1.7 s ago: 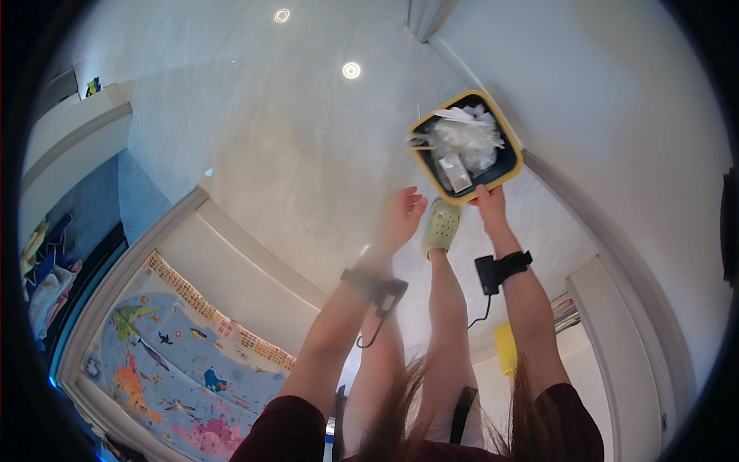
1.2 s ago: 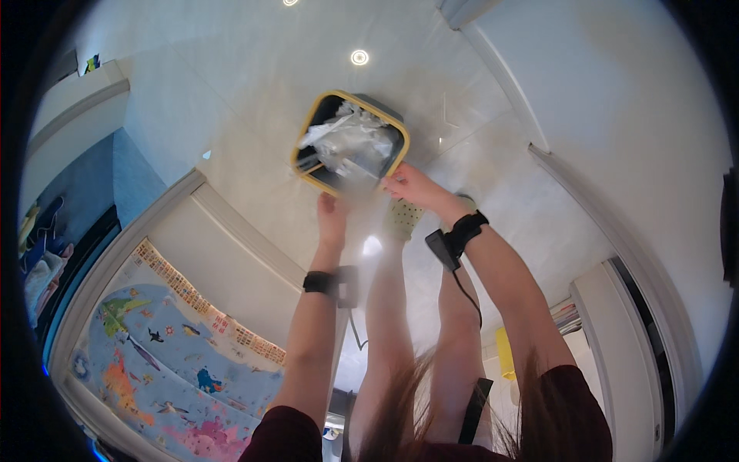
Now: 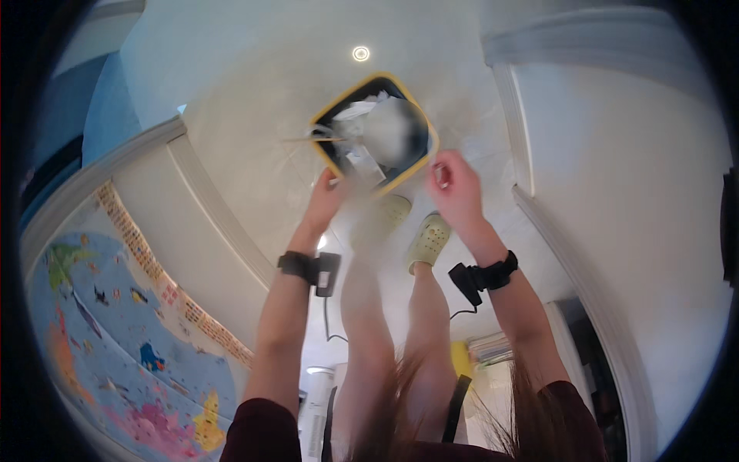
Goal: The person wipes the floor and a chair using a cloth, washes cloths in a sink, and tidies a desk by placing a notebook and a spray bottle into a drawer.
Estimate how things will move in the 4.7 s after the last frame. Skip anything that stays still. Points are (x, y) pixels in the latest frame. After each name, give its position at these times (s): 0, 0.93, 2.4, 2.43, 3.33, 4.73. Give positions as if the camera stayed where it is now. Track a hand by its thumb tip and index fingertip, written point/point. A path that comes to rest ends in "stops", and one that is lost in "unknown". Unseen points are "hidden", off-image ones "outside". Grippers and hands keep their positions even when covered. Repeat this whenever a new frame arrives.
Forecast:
yellow-rimmed trash bin: (374, 134) (328, 278) (374, 323) stops
left hand: (334, 183)/(331, 172) (347, 308)/(345, 302) (408, 445)/(414, 443) (403, 447)/(408, 445) outside (337, 450)/(340, 450)
right hand: (431, 160)/(438, 155) (355, 327)/(338, 321) (357, 443)/(337, 443) (350, 444)/(331, 444) (266, 449)/(263, 447) (313, 451)/(313, 451)

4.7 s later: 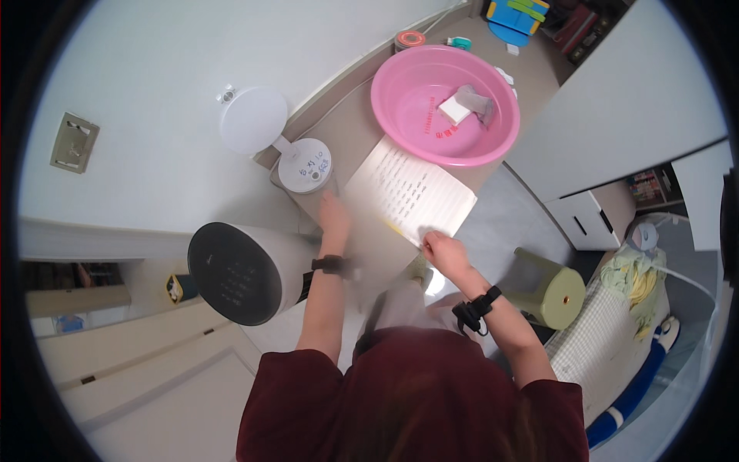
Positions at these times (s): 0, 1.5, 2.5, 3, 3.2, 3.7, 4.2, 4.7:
handwritten notebook: (410, 194) (406, 220) (414, 229) stops
desk drawer with red booklet: hidden hidden (422, 243) (458, 237) (456, 247) (465, 237) hidden hidden
left hand: (342, 202)/(333, 197) (369, 192)/(368, 189) (408, 286)/(407, 291) (403, 282)/(399, 291) (394, 283)/(395, 289) (458, 261)/(452, 269) (507, 207)/(504, 219) (510, 197)/(510, 208)
right hand: (427, 247)/(430, 246) (444, 230)/(442, 214) (443, 197)/(437, 190) (493, 229)/(487, 230) (501, 250)/(496, 254) (509, 247)/(499, 240) (503, 156)/(496, 158) (504, 137)/(493, 137)

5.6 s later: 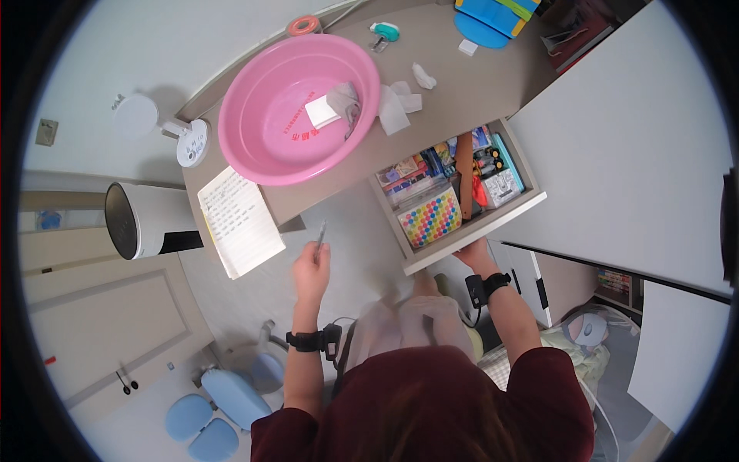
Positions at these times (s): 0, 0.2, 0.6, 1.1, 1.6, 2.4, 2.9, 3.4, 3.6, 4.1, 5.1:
handwritten notebook: (240, 222) (240, 222) (240, 222) (240, 222) (238, 239) (428, 332) (493, 330) (483, 287) (488, 284) (494, 306) (513, 315)
grey pen: (320, 237) (329, 236) hidden hidden hidden (370, 315) hidden hidden hidden hidden (515, 300)
desk drawer with colorful stationery: (455, 194) (451, 187) (454, 183) (452, 161) stops
white drawer with black handle: (533, 289) (533, 289) (533, 289) (533, 289) (533, 289) (533, 289) (533, 289) (533, 289) (529, 301) (508, 320) (504, 332)
left hand: (325, 247)/(320, 256) (333, 248)/(329, 253) (307, 285)/(301, 291) (217, 285)/(221, 292) (230, 271)/(230, 269) (387, 323)/(387, 306) (469, 315)/(469, 302) (475, 291)/(473, 283) (478, 288)/(476, 280) (487, 305)/(486, 295) (510, 312)/(507, 303)
right hand: (474, 224)/(459, 223) (468, 213)/(453, 215) (465, 193)/(448, 194) (431, 197)/(418, 198) (267, 268)/(274, 264) (449, 384)/(441, 373) (490, 373)/(482, 365) (541, 316)/(535, 310) (541, 311)/(536, 308) (492, 340)/(488, 336) (478, 351)/(470, 349)

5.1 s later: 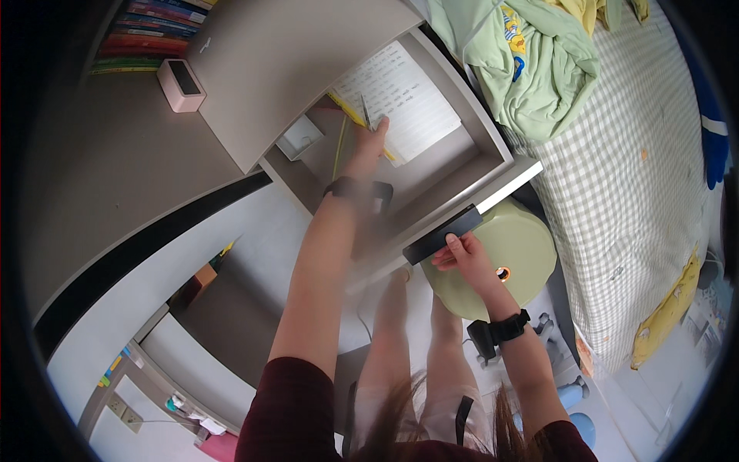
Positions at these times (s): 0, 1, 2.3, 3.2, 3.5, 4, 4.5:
grey pen: (366, 112) (403, 90) stops
white drawer with black handle: (410, 167) (403, 169) (381, 173) stops
clear jar with orange lid: (201, 450) (201, 450) (201, 450) (204, 447) (206, 438) (157, 452) (232, 429)
teal and white spray bottle: (172, 405) (172, 405) (172, 405) (176, 408) (185, 395) (157, 401) (344, 344)
left hand: (389, 119)/(380, 118) (400, 111)/(385, 102) outside/(233, 460) (202, 436)/(204, 443) (211, 433)/(207, 440) (168, 449)/(154, 449) (254, 426)/(201, 400)
right hand: (450, 235)/(449, 245) (448, 234)/(446, 246) (242, 397)/(254, 394) (176, 411)/(161, 401) (190, 402)/(175, 390) (160, 411)/(147, 394) (326, 365)/(342, 326)

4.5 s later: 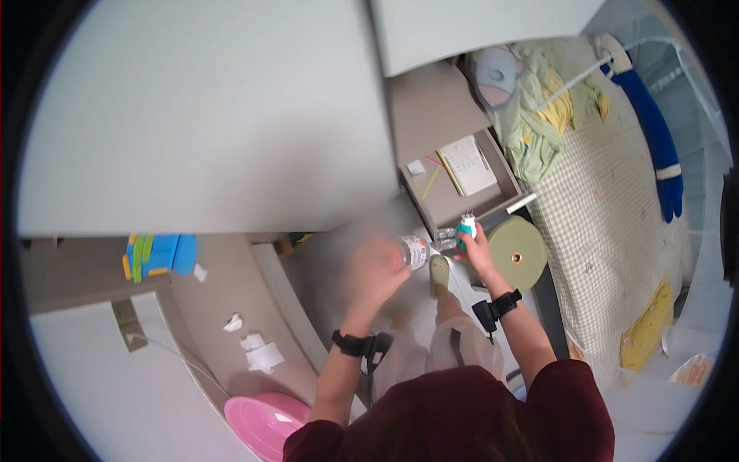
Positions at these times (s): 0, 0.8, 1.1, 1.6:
clear jar with orange lid: (404, 252) (442, 195) stops
teal and white spray bottle: (463, 231) (458, 207) (443, 219) (446, 227)
left hand: (405, 270)/(381, 235) (434, 212)/(442, 191) (428, 206)/(439, 187) (433, 213)/(446, 194)
right hand: (459, 232)/(464, 221) (459, 213)/(465, 203) (447, 225)/(449, 216) (450, 228)/(453, 227)

